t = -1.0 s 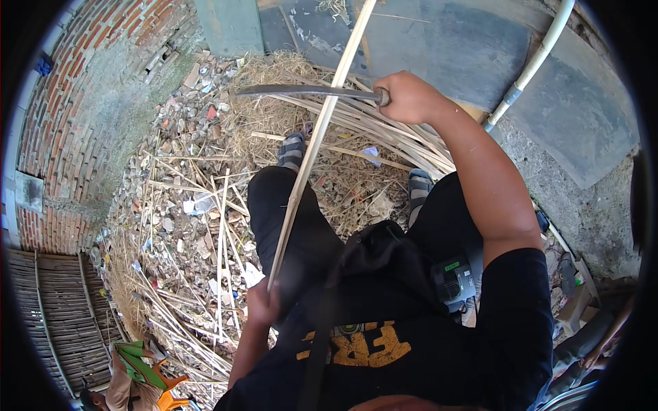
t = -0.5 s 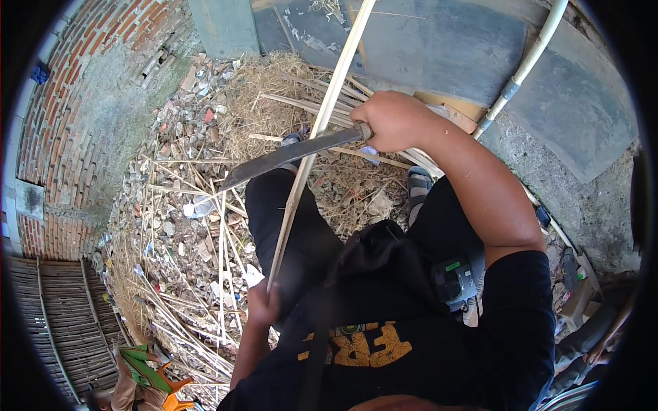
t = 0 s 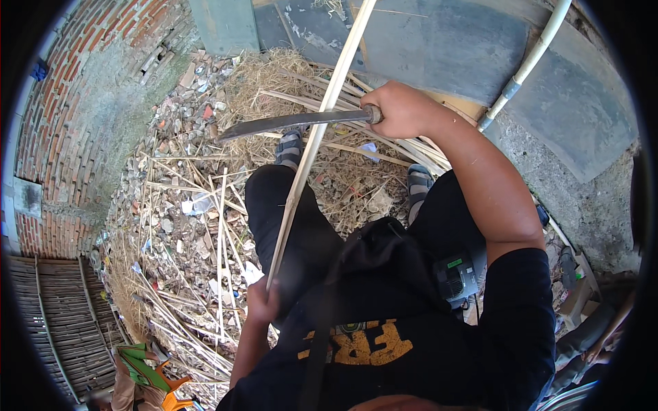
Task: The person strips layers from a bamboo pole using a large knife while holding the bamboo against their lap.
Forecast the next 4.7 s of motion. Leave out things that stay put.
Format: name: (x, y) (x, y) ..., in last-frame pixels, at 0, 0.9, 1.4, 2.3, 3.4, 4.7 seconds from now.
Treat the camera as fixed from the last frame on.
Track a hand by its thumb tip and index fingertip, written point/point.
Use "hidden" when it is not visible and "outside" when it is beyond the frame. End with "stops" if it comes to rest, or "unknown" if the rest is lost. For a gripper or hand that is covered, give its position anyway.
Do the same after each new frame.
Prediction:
large machete knife: (303, 119) (311, 114) (310, 109) (311, 107) (305, 149) (319, 83)
right hand: (374, 128)/(373, 118) (380, 126)/(378, 116) (385, 116)/(381, 107) (385, 118)/(376, 110) (383, 135)/(376, 130) (392, 108)/(386, 101)

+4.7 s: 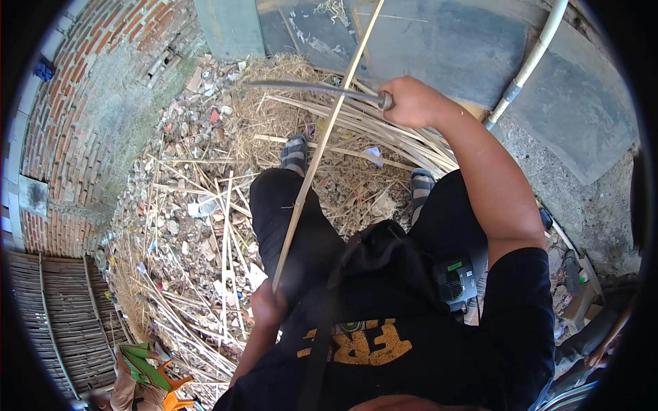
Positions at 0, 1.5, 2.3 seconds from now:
large machete knife: (319, 89) (312, 121) (397, 77)
long bamboo strip: (323, 144) (328, 143) (338, 143)
right hand: (391, 113)/(385, 105) (381, 129)/(380, 119) (398, 89)/(401, 81)

